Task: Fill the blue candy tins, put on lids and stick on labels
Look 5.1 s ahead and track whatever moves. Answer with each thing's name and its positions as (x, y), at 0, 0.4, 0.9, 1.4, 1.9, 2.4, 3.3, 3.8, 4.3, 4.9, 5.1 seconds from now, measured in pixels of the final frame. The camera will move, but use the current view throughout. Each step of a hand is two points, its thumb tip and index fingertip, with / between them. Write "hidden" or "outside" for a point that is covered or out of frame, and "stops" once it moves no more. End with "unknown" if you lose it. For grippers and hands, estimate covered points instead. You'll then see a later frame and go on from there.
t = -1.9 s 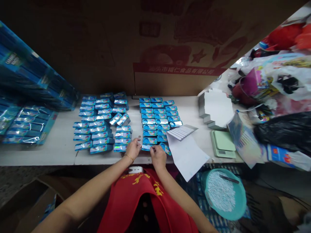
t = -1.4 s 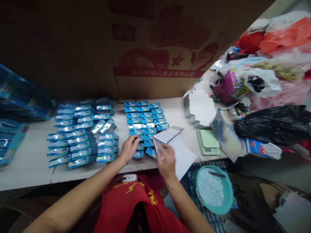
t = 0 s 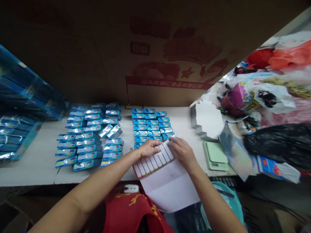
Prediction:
mostly used white label sheet: (165, 177) (163, 152) (164, 146) (164, 146) (164, 146) (164, 146) (167, 139) (162, 170) (159, 186) (80, 159) (80, 159)
holographic label sticker: (170, 148) (166, 143) (137, 161) (137, 157) (137, 155) stops
holographic label sticker: hidden hidden hidden hidden hidden hidden hidden hidden (164, 150) (141, 153) (140, 152)
left hand: (161, 151)/(168, 147) (154, 130)/(153, 123) (132, 159)/(133, 155) (130, 155)/(131, 150) (132, 153)/(130, 149) unknown
right hand: (171, 147)/(167, 144) (177, 148)/(174, 147) (141, 162)/(140, 163) (141, 158)/(141, 158) (144, 156)/(142, 155) (144, 154)/(143, 154) (156, 134)/(155, 134) (176, 144)/(171, 135) (176, 165)/(170, 160) (147, 154)/(146, 155) (145, 153)/(145, 153)

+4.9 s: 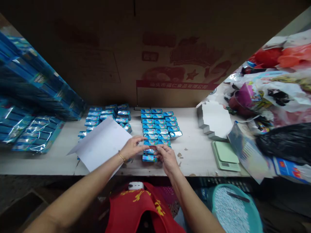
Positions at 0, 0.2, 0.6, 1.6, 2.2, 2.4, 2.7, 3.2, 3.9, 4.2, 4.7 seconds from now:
mostly used white label sheet: (102, 146) (102, 146) (102, 146) (102, 146) (98, 148) (99, 154) (102, 158) (102, 167) (207, 163) (233, 225) hidden
holographic label sticker: hidden hidden hidden hidden hidden hidden hidden (137, 142) outside (278, 206) (161, 152)
left hand: (144, 143)/(145, 137) (148, 147)/(148, 143) (143, 137)/(145, 140) (143, 142)/(142, 140) (92, 126)/(92, 120) (98, 134)/(94, 128) (104, 133)/(103, 127) (122, 135)/(123, 140) (191, 145)/(188, 145) (227, 228)/(227, 218) (150, 148)/(157, 147)
right hand: (157, 146)/(156, 147) (155, 146)/(155, 147) (154, 144)/(154, 144) (153, 142)/(152, 143) (156, 147)/(151, 143) (150, 156)/(145, 153) (146, 157)/(140, 154) (142, 141)/(133, 134) outside outside (168, 151)/(168, 150)

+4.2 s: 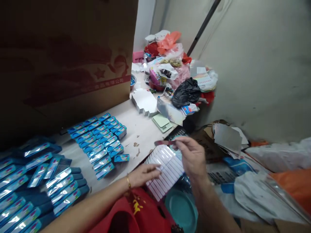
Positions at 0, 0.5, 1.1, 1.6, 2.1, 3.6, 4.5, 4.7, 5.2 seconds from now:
full holographic label sheet: (171, 111) (171, 111) (171, 111) (171, 111) (171, 111) (171, 108) outside outside (92, 187)
holographic label sticker: (165, 142) (99, 164) (86, 159) (90, 156) (90, 154) hidden hidden hidden hidden
left hand: (161, 175)/(164, 167) (80, 171)/(93, 163) (82, 161)/(78, 158) (86, 159)/(82, 156) (87, 159)/(86, 153) unknown
right hand: (179, 143)/(178, 139) (106, 158)/(108, 156) (90, 153)/(92, 152) (94, 151)/(95, 148) (103, 153)/(97, 151) (164, 111)/(161, 108) (61, 169)/(59, 170) (52, 174)/(63, 176) (115, 146)/(111, 138)

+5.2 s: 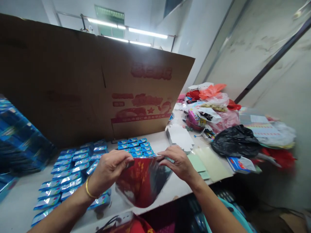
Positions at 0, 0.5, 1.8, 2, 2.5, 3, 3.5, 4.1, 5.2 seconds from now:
full holographic label sheet: (144, 181) (151, 182) (157, 175) (157, 175) (153, 178) (156, 178) (158, 177) (162, 179) (164, 177)
holographic label sticker: hidden hidden hidden hidden hidden hidden hidden (148, 156) (135, 165)
left hand: (132, 161)/(133, 165) (130, 158)/(129, 162) (138, 159)/(138, 158) (137, 159)/(137, 159) (133, 158)/(134, 157) (139, 156)/(140, 155) (143, 153)/(143, 154) (147, 156)/(148, 155) (130, 168)/(130, 164)
right hand: (158, 163)/(156, 157) (166, 165)/(167, 167) (137, 160)/(134, 157) (139, 161)/(135, 159) (138, 156)/(134, 155) (143, 159)/(141, 158) (147, 157)/(143, 156) (150, 154)/(149, 155) (139, 161)/(139, 163)

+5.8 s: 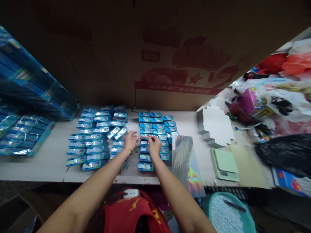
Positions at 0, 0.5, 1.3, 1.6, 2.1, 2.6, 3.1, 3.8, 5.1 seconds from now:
full holographic label sheet: (187, 166) (187, 166) (182, 172) (184, 168) (190, 164) (190, 164) (190, 164) (188, 166) (192, 174)
holographic label sticker: hidden hidden (177, 140) (183, 141) (165, 138) (144, 130) (143, 130) hidden hidden
left hand: (140, 137)/(138, 132) (139, 136)/(139, 131) (176, 136)/(176, 138) (174, 135)/(175, 137) (162, 142)/(159, 134) (138, 129)/(137, 125) (138, 130)/(138, 126) (178, 137)/(178, 139) (181, 138)/(179, 140)
right hand: (149, 136)/(149, 138) (151, 136)/(150, 137) (181, 139)/(177, 134) (186, 143)/(183, 142) (172, 136)/(171, 139) (149, 129)/(149, 131) (149, 133)/(146, 129) (184, 141)/(180, 136) (186, 145)/(182, 140)

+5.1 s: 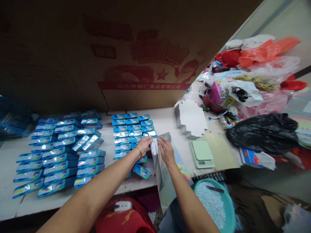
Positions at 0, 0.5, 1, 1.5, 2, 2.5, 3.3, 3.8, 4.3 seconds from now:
full holographic label sheet: (170, 172) (167, 173) (169, 169) (165, 169) (165, 169) (165, 169) (167, 168) (170, 171) (165, 167)
holographic label sticker: (158, 144) (159, 145) (163, 146) (126, 137) (114, 130) (117, 130) (121, 134) stops
left hand: (155, 138)/(154, 140) (155, 140)/(155, 141) (148, 137)/(148, 136) (119, 139)/(120, 136) (109, 130)/(108, 127) (112, 131)/(111, 129) (159, 139)/(159, 142) (160, 140)/(159, 144) (152, 139)/(152, 141)
right hand: (161, 145)/(158, 140) (162, 142)/(157, 137) (170, 146)/(167, 147) (132, 136)/(133, 138) (120, 128)/(121, 130) (122, 132)/(119, 128) (163, 141)/(159, 137) (164, 144)/(160, 137) (160, 146)/(157, 144)

